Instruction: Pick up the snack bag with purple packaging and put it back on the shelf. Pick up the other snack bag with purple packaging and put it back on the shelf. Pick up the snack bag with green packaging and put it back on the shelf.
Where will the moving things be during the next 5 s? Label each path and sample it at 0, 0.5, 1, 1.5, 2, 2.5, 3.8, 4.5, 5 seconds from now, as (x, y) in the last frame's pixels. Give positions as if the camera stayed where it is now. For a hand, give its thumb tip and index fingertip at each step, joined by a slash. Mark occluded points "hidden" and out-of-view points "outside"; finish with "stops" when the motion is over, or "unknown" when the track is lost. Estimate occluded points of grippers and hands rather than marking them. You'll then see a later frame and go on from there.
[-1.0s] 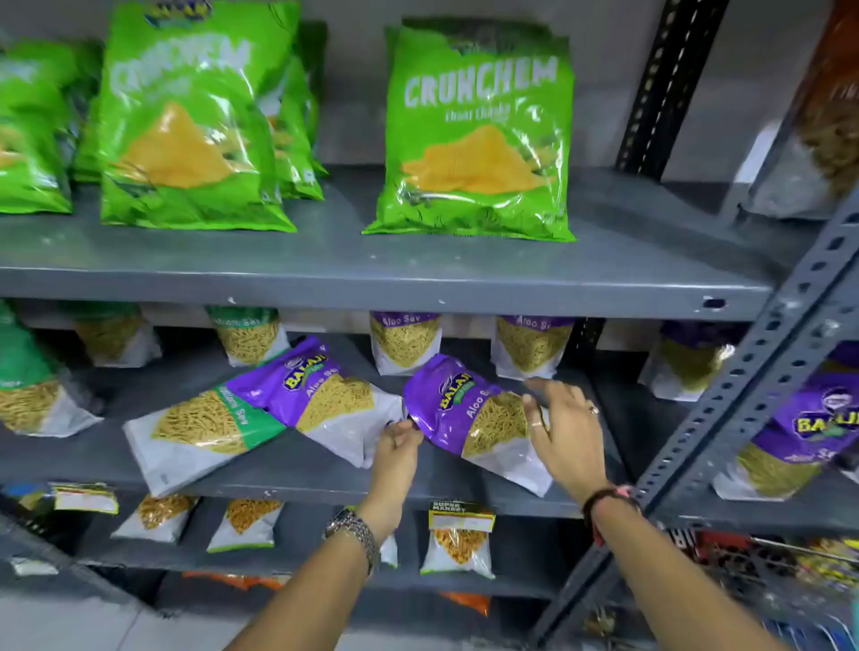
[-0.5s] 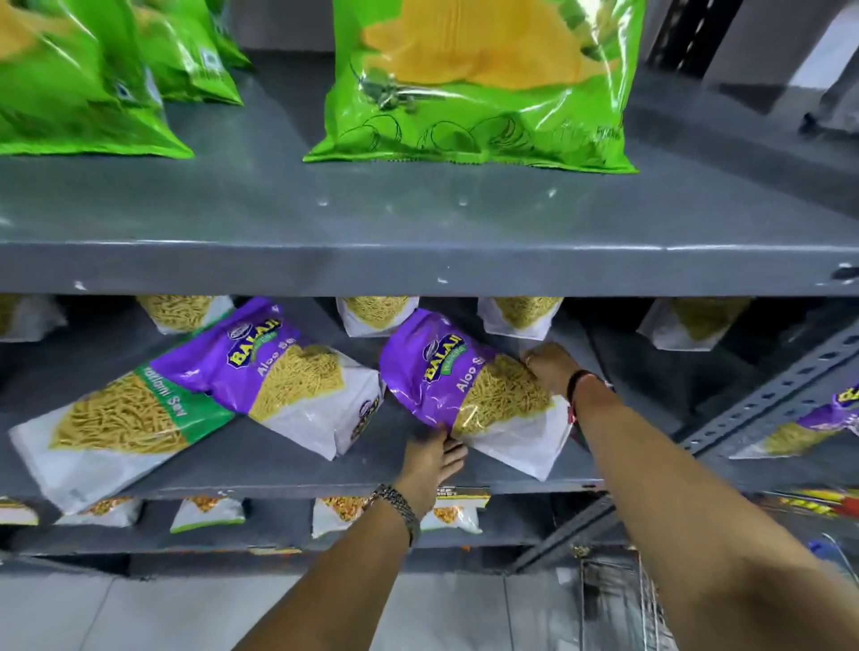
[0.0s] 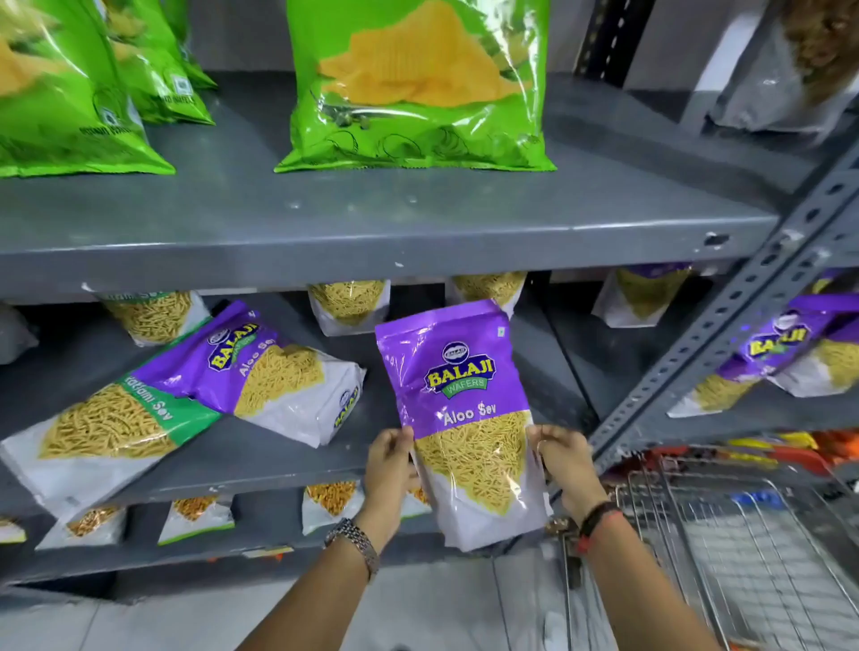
purple Balaji Aloo Sev snack bag: (463, 423) (538, 447) (502, 340) (492, 338) stops
purple Balaji Aloo Sev snack bag: (258, 372) (258, 372) (258, 372) (258, 372) (257, 377) (247, 405) (323, 350) (284, 351) (284, 351)
green Balaji Ratlami Sev snack bag: (105, 436) (105, 436) (105, 436) (105, 436) (105, 436) (105, 436) (105, 436) (142, 414) (137, 445)
left hand: (410, 426)/(413, 442) (464, 437)/(463, 458) (436, 334)/(440, 348) (358, 352)/(364, 345) (238, 407)/(242, 415) (209, 439)/(221, 433) (275, 357)/(280, 372) (92, 389)/(99, 405) (91, 436)/(106, 441)
right hand: (540, 450)/(521, 443) (601, 492)/(598, 496) (557, 357)/(550, 354) (513, 420)/(494, 414) (318, 333)/(333, 350) (308, 388)/(310, 406) (406, 379)/(397, 367) (203, 446)/(207, 448) (207, 501)/(187, 484)

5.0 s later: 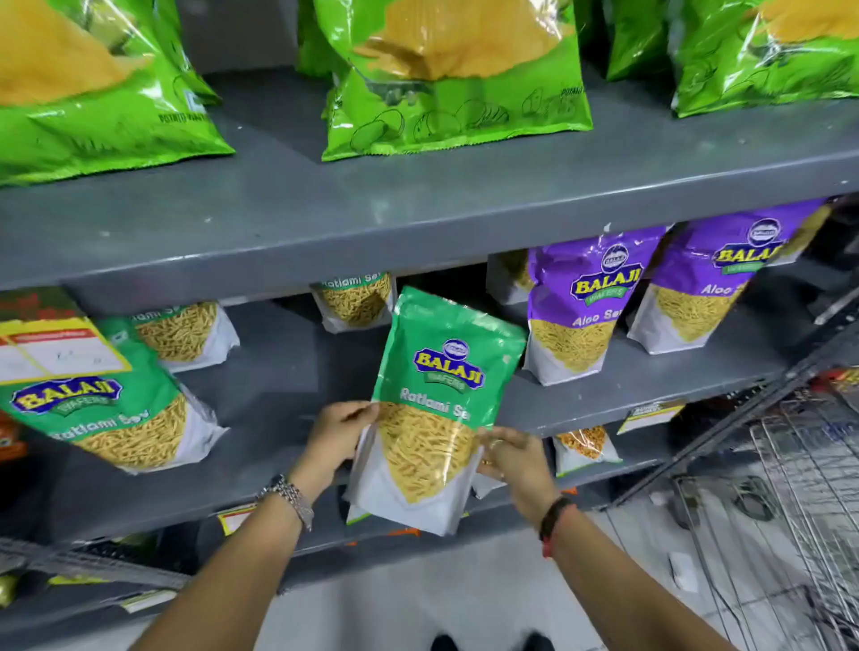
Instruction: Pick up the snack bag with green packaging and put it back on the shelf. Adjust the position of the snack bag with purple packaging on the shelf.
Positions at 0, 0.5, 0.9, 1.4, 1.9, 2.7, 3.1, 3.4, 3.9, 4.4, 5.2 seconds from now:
purple Balaji Aloo Sev snack bag: (711, 278) (711, 278) (711, 278) (711, 278) (711, 278) (711, 278) (711, 278) (711, 278) (708, 279) (729, 273) (733, 271)
green Balaji Ratlami Sev snack bag: (432, 409) (521, 436) (468, 376) (365, 345) (353, 344) (344, 349) stops
left hand: (378, 408)/(385, 412) (449, 448)/(459, 449) (401, 398)/(414, 401) (317, 365)/(326, 372) (317, 377)/(321, 375) (526, 375)/(512, 366) (562, 354)/(533, 337) (557, 375)/(561, 372) (680, 345)/(662, 319) (714, 343)/(677, 311) (536, 362)/(527, 354)
right hand: (492, 454)/(476, 441) (575, 464)/(568, 462) (527, 393)/(523, 391) (424, 344)/(416, 341) (407, 376)/(391, 385) (606, 362)/(624, 336) (595, 369)/(594, 332) (625, 378)/(619, 350) (724, 337)/(717, 308) (749, 327)/(740, 296) (662, 358)/(636, 344)

